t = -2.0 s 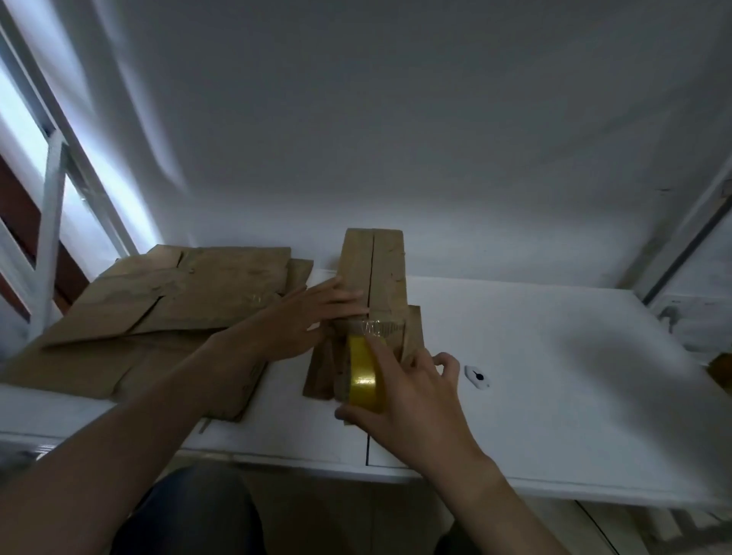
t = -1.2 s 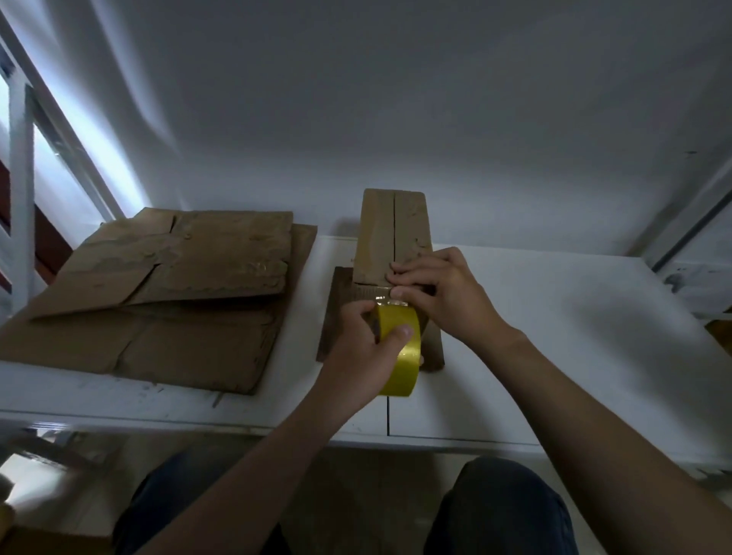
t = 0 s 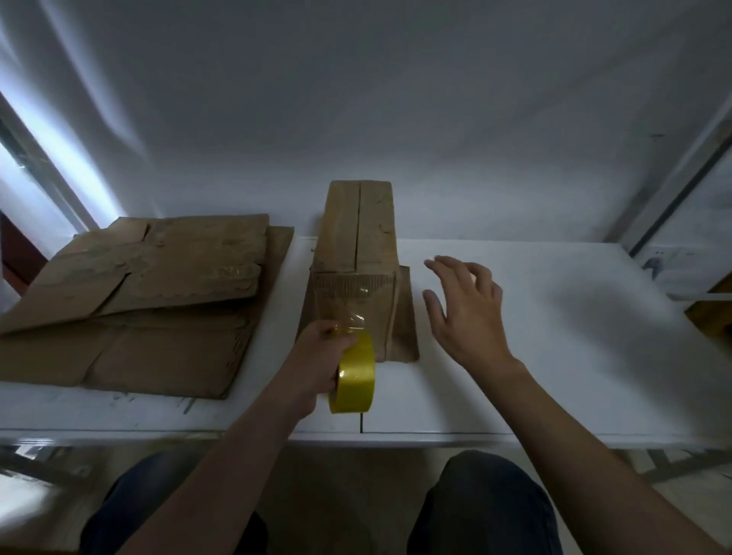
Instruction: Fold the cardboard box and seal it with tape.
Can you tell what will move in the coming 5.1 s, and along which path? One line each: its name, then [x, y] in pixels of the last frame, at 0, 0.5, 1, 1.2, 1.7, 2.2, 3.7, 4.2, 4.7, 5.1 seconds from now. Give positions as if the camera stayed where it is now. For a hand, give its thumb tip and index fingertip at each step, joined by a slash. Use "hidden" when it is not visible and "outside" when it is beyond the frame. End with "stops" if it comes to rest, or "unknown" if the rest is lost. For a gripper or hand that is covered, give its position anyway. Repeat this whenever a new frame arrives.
yellow tape roll: [353, 372] [359, 375] [355, 378] [358, 380] [350, 381] [350, 381] [343, 380] [322, 385] [323, 379] [333, 361]
small white box cutter: hidden [464, 341] [435, 280] [426, 288] [362, 317] [354, 320] hidden hidden [438, 360] [438, 360]
left hand: [364, 332]/[351, 320] [357, 335]/[346, 323] [357, 332]/[349, 324] [362, 334]/[348, 325] [352, 334]/[351, 327] [355, 334]/[352, 326] [358, 338]/[351, 327] [338, 345]/[333, 333] [312, 321]/[324, 323] [310, 320]/[323, 317]
right hand: [428, 293]/[429, 265] [467, 349]/[464, 346] [440, 284]/[420, 274] [411, 283]/[406, 288] [353, 323]/[348, 316] [345, 323]/[348, 322] [340, 287]/[343, 258] [345, 315]/[354, 260] [363, 293]/[367, 256] [320, 375]/[350, 317]

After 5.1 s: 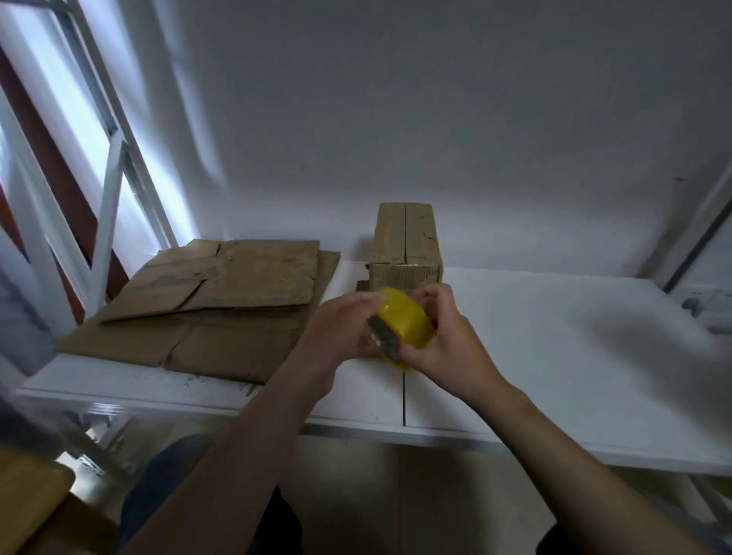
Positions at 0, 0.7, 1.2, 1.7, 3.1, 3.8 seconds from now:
yellow tape roll: [399, 326] [427, 285] [492, 271] [473, 271] [449, 275] [447, 276]
left hand: [380, 296]/[388, 298] [374, 235]/[380, 239] [343, 245]/[345, 246] [350, 258]/[350, 261] [426, 269]/[427, 257] [367, 249]/[373, 239]
right hand: [384, 344]/[412, 297] [437, 305]/[420, 245] [488, 292]/[463, 255] [469, 286]/[447, 258] [443, 286]/[429, 267] [447, 286]/[432, 263]

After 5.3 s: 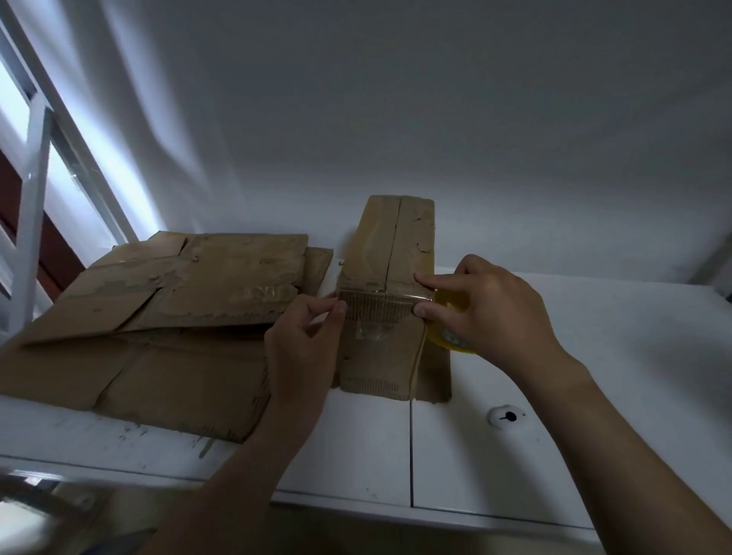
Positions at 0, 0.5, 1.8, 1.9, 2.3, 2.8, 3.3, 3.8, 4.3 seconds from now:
brown cardboard box: [385, 298] [389, 292] [391, 288] [392, 287] [386, 287] [406, 294] [410, 293] [416, 296] [422, 291]
yellow tape roll: [453, 320] [442, 318] [460, 315] [451, 317] [429, 315] [425, 345] [416, 344] [399, 350] [398, 354]
left hand: [338, 306]/[341, 301] [385, 307]/[332, 259] [413, 291]/[393, 263] [415, 292]/[395, 265] [419, 299]/[391, 269] [397, 298]/[381, 274] [385, 300]/[349, 248] [345, 304]/[328, 321] [384, 325]/[363, 314]
right hand: [416, 304]/[419, 270] [411, 304]/[415, 269] [437, 321]/[445, 283] [428, 320]/[437, 284] [405, 320]/[416, 299] [410, 354]/[414, 301] [399, 372]/[400, 307] [383, 372]/[389, 298] [490, 377]/[489, 376]

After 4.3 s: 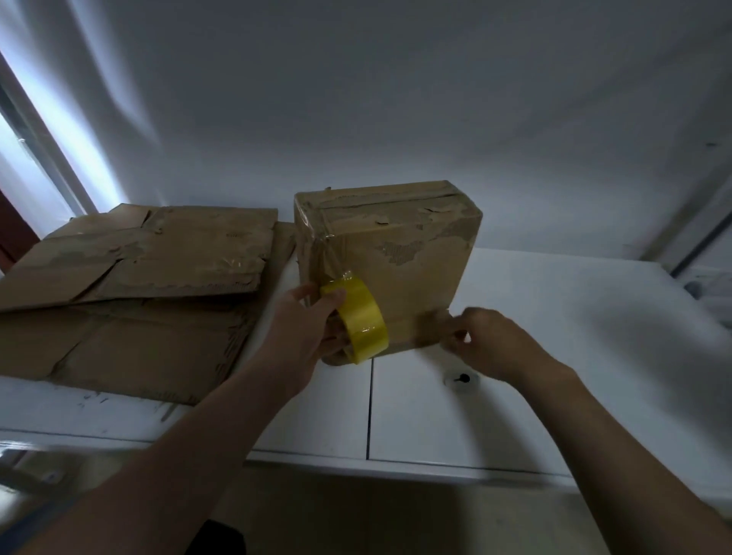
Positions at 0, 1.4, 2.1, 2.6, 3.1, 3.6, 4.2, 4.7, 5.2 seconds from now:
yellow tape roll: [355, 319] [360, 320] [353, 324] [353, 324] [339, 349] [333, 352] [305, 321] [303, 315] [308, 320]
small white box cutter: [462, 379] [360, 266] [337, 264] [352, 264] [392, 281] [425, 395] stops
left hand: [340, 291]/[323, 282] [342, 286]/[335, 275] [336, 281]/[333, 274] [339, 281]/[334, 272] [338, 305]/[331, 293] [334, 311]/[327, 301] [301, 279]/[292, 267] [299, 274]/[291, 263] [306, 280]/[300, 266]
right hand: [443, 341]/[443, 341] [348, 271]/[334, 260] [334, 276]/[326, 265] [336, 275]/[350, 270] [376, 293]/[377, 281] [427, 366]/[420, 364] [307, 209]/[312, 182] [325, 265]/[324, 208] [332, 232]/[326, 210]

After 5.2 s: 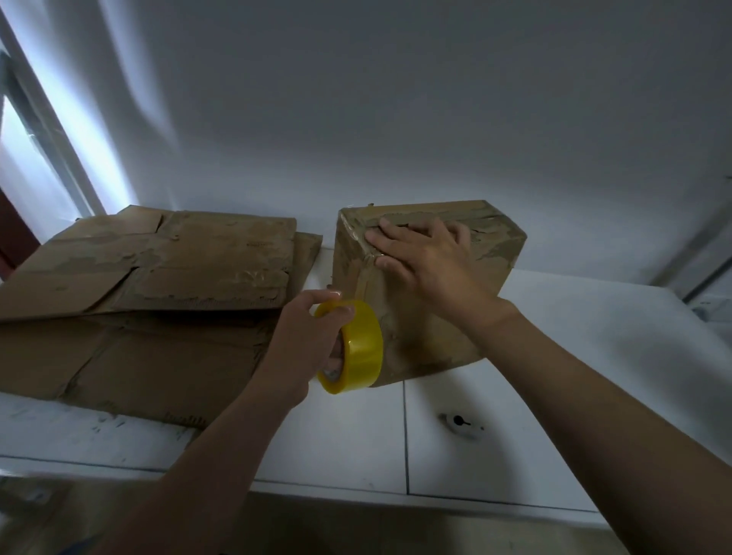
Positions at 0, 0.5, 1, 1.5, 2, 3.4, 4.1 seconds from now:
brown cardboard box: [421, 286] [424, 285] [395, 266] [400, 280] [386, 305] [432, 400] [432, 400]
yellow tape roll: [350, 346] [374, 340] [368, 297] [376, 287] [316, 300] [504, 365] [569, 366]
left hand: [349, 303]/[342, 288] [378, 295]/[369, 284] [362, 263]/[353, 244] [369, 260]/[362, 238] [313, 259]/[311, 234] [381, 257]/[422, 296] [307, 281]/[309, 286]
right hand: [380, 254]/[370, 231] [490, 236]/[490, 230] [492, 229]/[479, 211] [484, 233]/[470, 233] [414, 293]/[422, 260] [524, 425]/[518, 342] [544, 394]/[512, 333]

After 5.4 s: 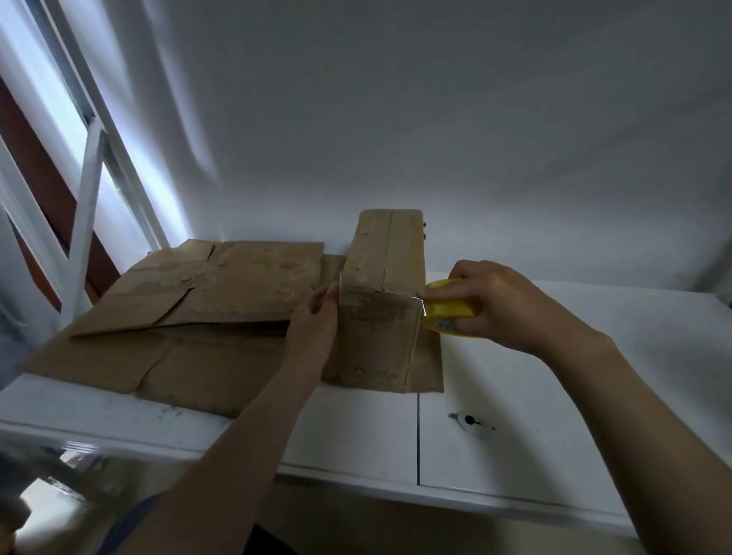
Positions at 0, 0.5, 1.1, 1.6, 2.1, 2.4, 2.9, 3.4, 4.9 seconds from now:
brown cardboard box: [381, 300] [381, 292] [381, 290] [380, 288] [383, 288] [386, 287] [376, 289] [381, 286] [398, 283]
yellow tape roll: [451, 307] [445, 302] [445, 296] [439, 292] [440, 294] [441, 294] [439, 292] [433, 292] [431, 309]
left hand: [335, 279]/[345, 288] [383, 271]/[338, 263] [372, 269]/[351, 266] [330, 262]/[340, 287] [406, 282]/[406, 275] [414, 285]/[393, 256] [342, 286]/[333, 286] [360, 287]/[340, 274] [398, 287]/[347, 245]
right hand: [443, 323]/[420, 293] [433, 323]/[428, 272] [433, 315]/[431, 273] [425, 311]/[422, 269] [426, 313]/[421, 276] [430, 314]/[425, 277] [428, 313]/[425, 269] [417, 311]/[420, 269] [419, 332]/[424, 285]

